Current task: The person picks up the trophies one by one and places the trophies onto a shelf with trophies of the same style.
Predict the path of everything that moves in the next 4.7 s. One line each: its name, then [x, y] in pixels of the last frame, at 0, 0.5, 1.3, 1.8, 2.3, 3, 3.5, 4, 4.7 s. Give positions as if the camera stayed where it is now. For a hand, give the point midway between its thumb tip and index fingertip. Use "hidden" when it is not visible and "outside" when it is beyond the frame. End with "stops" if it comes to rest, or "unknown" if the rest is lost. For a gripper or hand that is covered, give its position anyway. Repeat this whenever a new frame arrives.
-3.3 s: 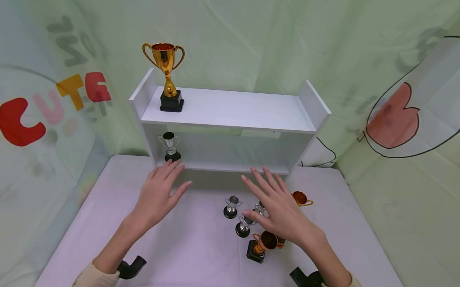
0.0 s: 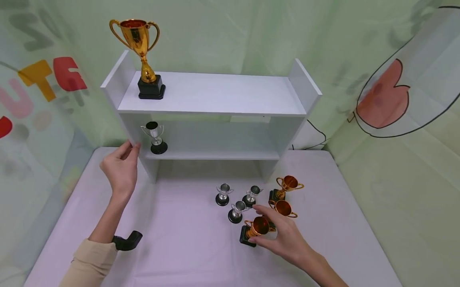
gold trophy with black base: [254, 230] [254, 230] [256, 232] [254, 234] [256, 216] [249, 184] [243, 167] [241, 145] [227, 93]
right hand: [262, 223] [264, 225] [266, 227] [264, 229] [268, 211] [262, 176] [256, 156] [254, 129] [240, 73]

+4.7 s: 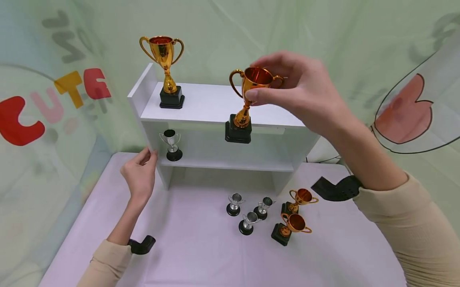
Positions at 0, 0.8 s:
gold trophy with black base: [247, 104] [226, 75]
right hand: [260, 85] [234, 51]

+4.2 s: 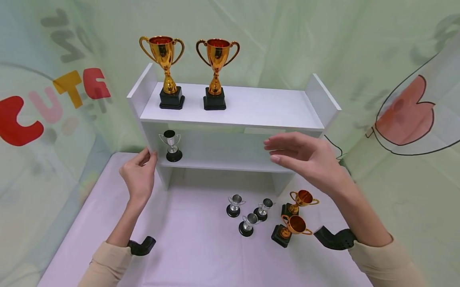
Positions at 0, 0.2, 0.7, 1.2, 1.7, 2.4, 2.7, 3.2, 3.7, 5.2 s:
gold trophy with black base: [289, 230] [289, 230] [289, 230] [289, 230] [289, 230] [290, 230] [290, 230] [291, 231] [294, 232] [290, 178]
right hand: [281, 151] [283, 164] [284, 190] [293, 212] [299, 219] [304, 220] [304, 221] [305, 220] [309, 220] [310, 165]

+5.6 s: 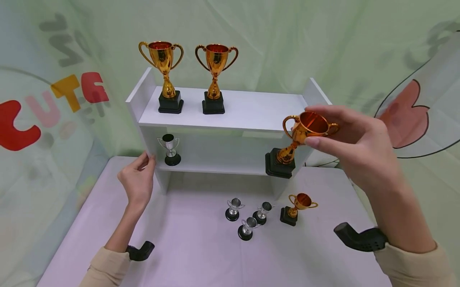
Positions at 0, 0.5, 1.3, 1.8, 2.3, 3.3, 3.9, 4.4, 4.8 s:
gold trophy with black base: [296, 144] [291, 98] [264, 80] [259, 81] stops
right hand: [319, 127] [315, 75] [279, 55] [272, 58] [273, 57] [299, 67] [320, 89] [324, 130] [318, 159]

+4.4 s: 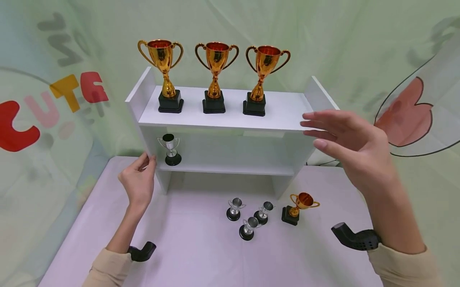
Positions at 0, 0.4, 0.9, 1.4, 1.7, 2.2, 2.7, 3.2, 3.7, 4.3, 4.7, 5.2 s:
gold trophy with black base: [298, 207] [298, 207] [298, 207] [298, 207] [298, 207] [298, 207] [298, 207] [298, 207] [300, 208] [304, 208] [308, 208] [309, 200]
right hand: [327, 129] [321, 159] [313, 181] [313, 189] [318, 191] [316, 198] [312, 200] [311, 199] [313, 200] [318, 200] [323, 198] [329, 191]

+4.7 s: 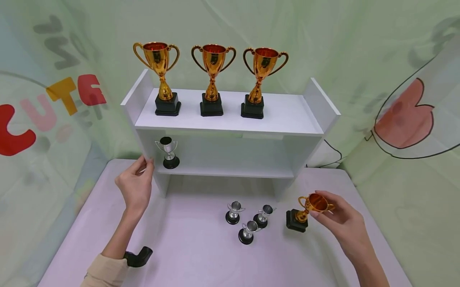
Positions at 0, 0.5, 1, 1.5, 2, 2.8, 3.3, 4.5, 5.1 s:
gold trophy with black base: [307, 212] [308, 205] [314, 181] [317, 141] [317, 103] [310, 87] stops
right hand: [323, 201] [329, 194] [336, 169] [344, 122] [344, 81] [332, 63] [328, 64] [361, 106] [344, 165]

